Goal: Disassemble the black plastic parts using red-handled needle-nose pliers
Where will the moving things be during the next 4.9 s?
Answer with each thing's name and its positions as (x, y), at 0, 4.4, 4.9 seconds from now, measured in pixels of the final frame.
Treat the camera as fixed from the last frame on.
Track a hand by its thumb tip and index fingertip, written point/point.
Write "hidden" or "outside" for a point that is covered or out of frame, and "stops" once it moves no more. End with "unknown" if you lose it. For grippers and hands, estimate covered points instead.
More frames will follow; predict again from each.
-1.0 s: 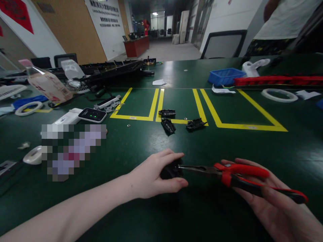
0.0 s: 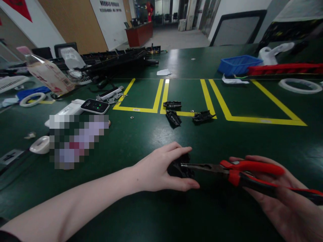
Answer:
left hand: (197, 188)/(196, 149) (182, 173)/(181, 155) (182, 174)/(181, 155)

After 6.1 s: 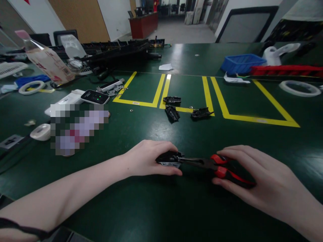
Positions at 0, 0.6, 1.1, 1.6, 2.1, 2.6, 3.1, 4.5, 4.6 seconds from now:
red-handled needle-nose pliers: (224, 169) (219, 167) (219, 167) (221, 166) (220, 164) (221, 164) (219, 165) (226, 155) (226, 155)
black plastic part: (169, 159) (170, 160) (171, 160) (171, 158) (171, 154) (170, 156) (170, 157) (145, 100) (145, 99)
left hand: (180, 176)/(178, 156) (181, 177)/(178, 157) (181, 177)/(179, 155) (183, 176)/(181, 153) (181, 168)/(183, 149) (181, 170)/(183, 153) (181, 171)/(180, 154) (150, 104)/(147, 98) (150, 103)/(147, 98)
right hand: (217, 179)/(217, 157) (214, 173)/(213, 154) (215, 173)/(214, 155) (214, 172)/(215, 154) (212, 173)/(212, 155) (214, 172)/(214, 154) (209, 174)/(210, 156) (219, 164)/(216, 146) (218, 164)/(215, 146)

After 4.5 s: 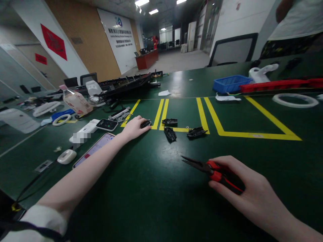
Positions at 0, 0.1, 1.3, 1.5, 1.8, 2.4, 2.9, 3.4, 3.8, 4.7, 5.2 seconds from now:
red-handled needle-nose pliers: (218, 173) (218, 173) (214, 176) (214, 178) (215, 177) (221, 175) (231, 175) (231, 186) (227, 188) (223, 188) (220, 190)
black plastic part: (170, 134) (170, 134) (170, 148) (171, 157) (172, 159) (178, 169) (176, 173) (173, 179) (174, 182) (168, 179) (170, 186)
left hand: (150, 126)/(148, 122) (150, 126)/(148, 122) (168, 160)/(174, 156) (168, 169)/(170, 166) (166, 170)/(169, 168) (174, 181)/(181, 151) (182, 190)/(178, 168) (179, 199)/(176, 178) (181, 206)/(180, 181) (180, 192)/(185, 181) (180, 197)/(183, 181)
right hand: (211, 182)/(209, 164) (211, 183)/(209, 165) (207, 185)/(207, 170) (207, 186)/(207, 171) (208, 185)/(207, 171) (216, 181)/(209, 163) (224, 179)/(217, 162) (220, 190)/(218, 169) (216, 193)/(214, 173) (215, 194)/(210, 173) (215, 197)/(208, 175)

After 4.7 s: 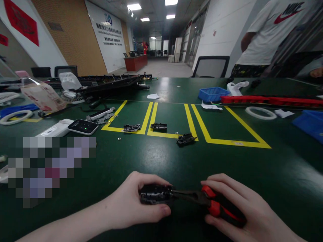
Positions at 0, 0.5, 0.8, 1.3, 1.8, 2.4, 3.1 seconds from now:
red-handled needle-nose pliers: (216, 202) (212, 204) (214, 202) (212, 205) (214, 210) (216, 211) (214, 208)
black plastic part: (156, 195) (158, 202) (156, 199) (157, 201) (157, 204) stops
left hand: (172, 214)/(175, 196) (170, 219)/(173, 195) (171, 215)/(173, 195) (170, 216)/(173, 192) (170, 221)/(167, 202) (171, 224)/(167, 203) (170, 223)/(171, 197)
right hand: (208, 209)/(201, 185) (207, 213)/(199, 187) (206, 212)/(198, 186) (206, 218)/(198, 190) (208, 220)/(201, 194) (216, 217)/(201, 193) (211, 212)/(202, 194)

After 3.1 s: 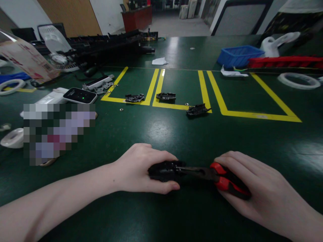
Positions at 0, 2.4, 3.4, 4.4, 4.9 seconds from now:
red-handled needle-nose pliers: (225, 178) hidden (222, 187) (228, 181) (222, 170)
black plastic part: (165, 171) (164, 180) (164, 179) (165, 167) (164, 163)
left hand: (178, 189)/(180, 166) (183, 219)/(172, 173) (178, 203)/(175, 170) (180, 189)/(177, 153) (171, 173)/(169, 154)

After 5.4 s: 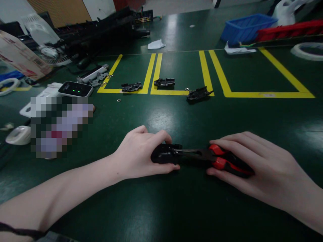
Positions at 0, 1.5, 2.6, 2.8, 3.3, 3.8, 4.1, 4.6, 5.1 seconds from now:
red-handled needle-nose pliers: (223, 159) (225, 160) (226, 163) (226, 162) (227, 160) (226, 161) (223, 165) (221, 166) (221, 169)
black plastic part: (166, 154) (165, 155) (166, 157) (165, 154) (166, 152) (166, 153) (167, 158) (166, 160) (166, 165)
left hand: (177, 166)/(169, 145) (179, 165)/(175, 151) (176, 175)/(188, 144) (179, 177)/(187, 136) (175, 168)/(183, 132) (169, 165)/(185, 135) (177, 174)/(186, 142) (176, 178)/(185, 149) (177, 186)/(187, 154)
right hand: (214, 168)/(213, 146) (214, 168)/(215, 149) (214, 170)/(212, 150) (216, 171)/(214, 151) (215, 170)/(215, 149) (214, 170)/(213, 149) (212, 174)/(211, 153) (209, 175)/(208, 153) (210, 178)/(208, 156)

